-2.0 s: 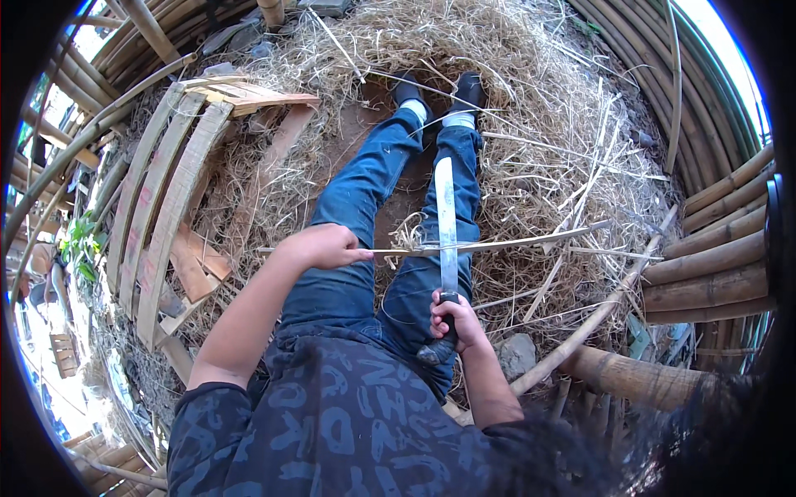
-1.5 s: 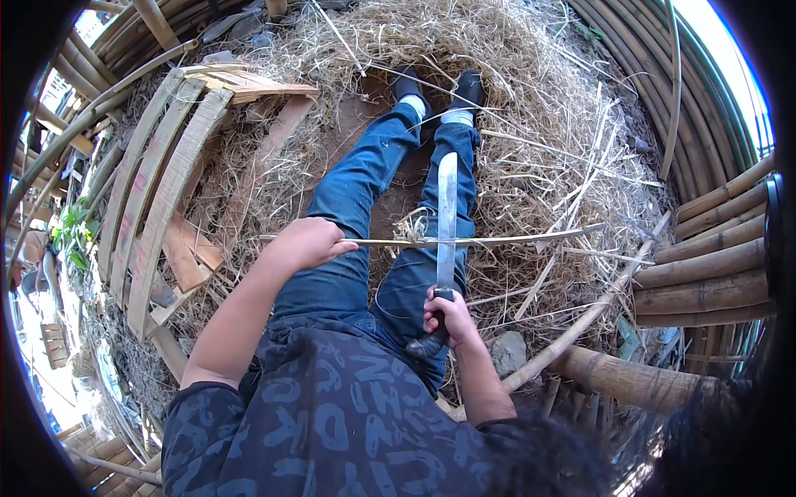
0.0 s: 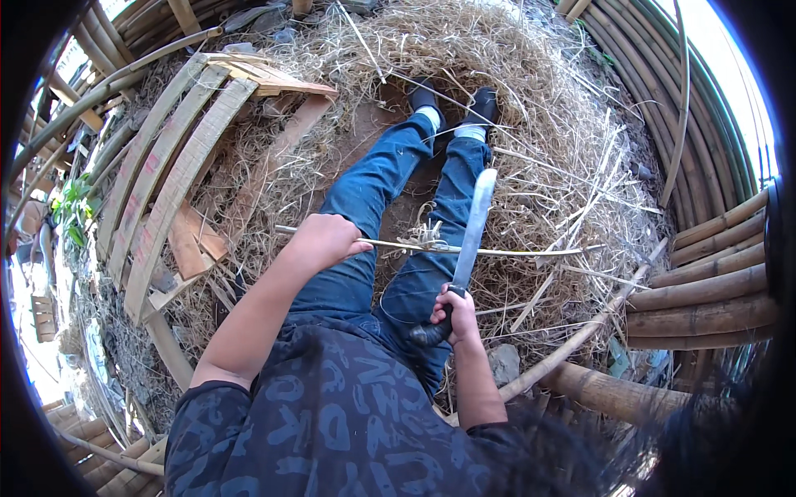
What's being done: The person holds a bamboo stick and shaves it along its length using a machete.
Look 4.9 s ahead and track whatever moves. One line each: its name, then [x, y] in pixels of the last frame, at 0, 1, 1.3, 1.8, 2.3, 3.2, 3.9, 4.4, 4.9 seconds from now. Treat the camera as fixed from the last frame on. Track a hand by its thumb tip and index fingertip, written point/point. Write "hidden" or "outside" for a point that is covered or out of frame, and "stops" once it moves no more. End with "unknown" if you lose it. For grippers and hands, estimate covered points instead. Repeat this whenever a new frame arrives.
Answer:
thin bamboo stick: [438, 248] [436, 251] [431, 248] [440, 247] [441, 237] [435, 237] [436, 238] [432, 234] [429, 231]
machete with black handle: [466, 258] [482, 263] [476, 257] [463, 262] [460, 257] [450, 252] [432, 259] [454, 252] [438, 257]
left hand: [369, 248]/[347, 246] [361, 251]/[335, 248] [353, 251]/[328, 247] [348, 245]/[331, 239] [341, 239]/[323, 233] [343, 239]/[310, 233] [345, 240]/[314, 233] [345, 236]/[313, 230] [350, 235]/[318, 226]
right hand: [437, 297]/[442, 292] [443, 294]/[448, 288] [444, 294]/[449, 288] [431, 297]/[438, 292] [434, 297]/[441, 292] [434, 295]/[439, 290] [411, 305]/[417, 299] [434, 296]/[438, 289] [424, 311]/[425, 302]

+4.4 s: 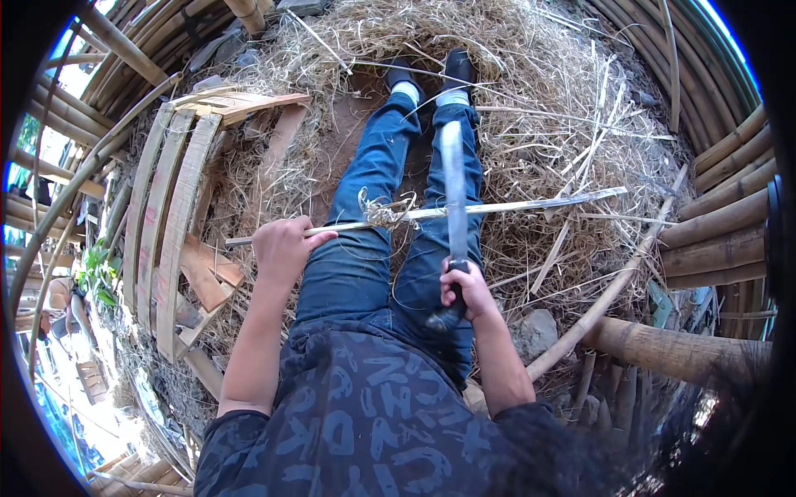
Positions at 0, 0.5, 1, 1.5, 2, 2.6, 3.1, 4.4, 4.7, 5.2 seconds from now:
machete with black handle: [456, 226] [440, 235] [435, 236] [431, 237] [433, 234] [435, 231] [448, 225] [451, 230] [449, 231] [445, 233]
left hand: [337, 236]/[307, 237] [341, 233]/[311, 231] [342, 233]/[309, 230] [346, 229]/[313, 227] [348, 226]/[317, 224] [350, 227]/[320, 226] [350, 229]/[321, 228] [359, 229]/[332, 229] [353, 229]/[327, 229] [353, 234]/[330, 234]
right hand: [445, 277]/[448, 269] [437, 295]/[436, 285] [429, 295]/[432, 286] [421, 295]/[425, 288] [424, 291]/[429, 285] [422, 290]/[427, 283] [431, 281]/[435, 276] [430, 286]/[434, 281] [442, 296]/[442, 290] [434, 292]/[436, 287]

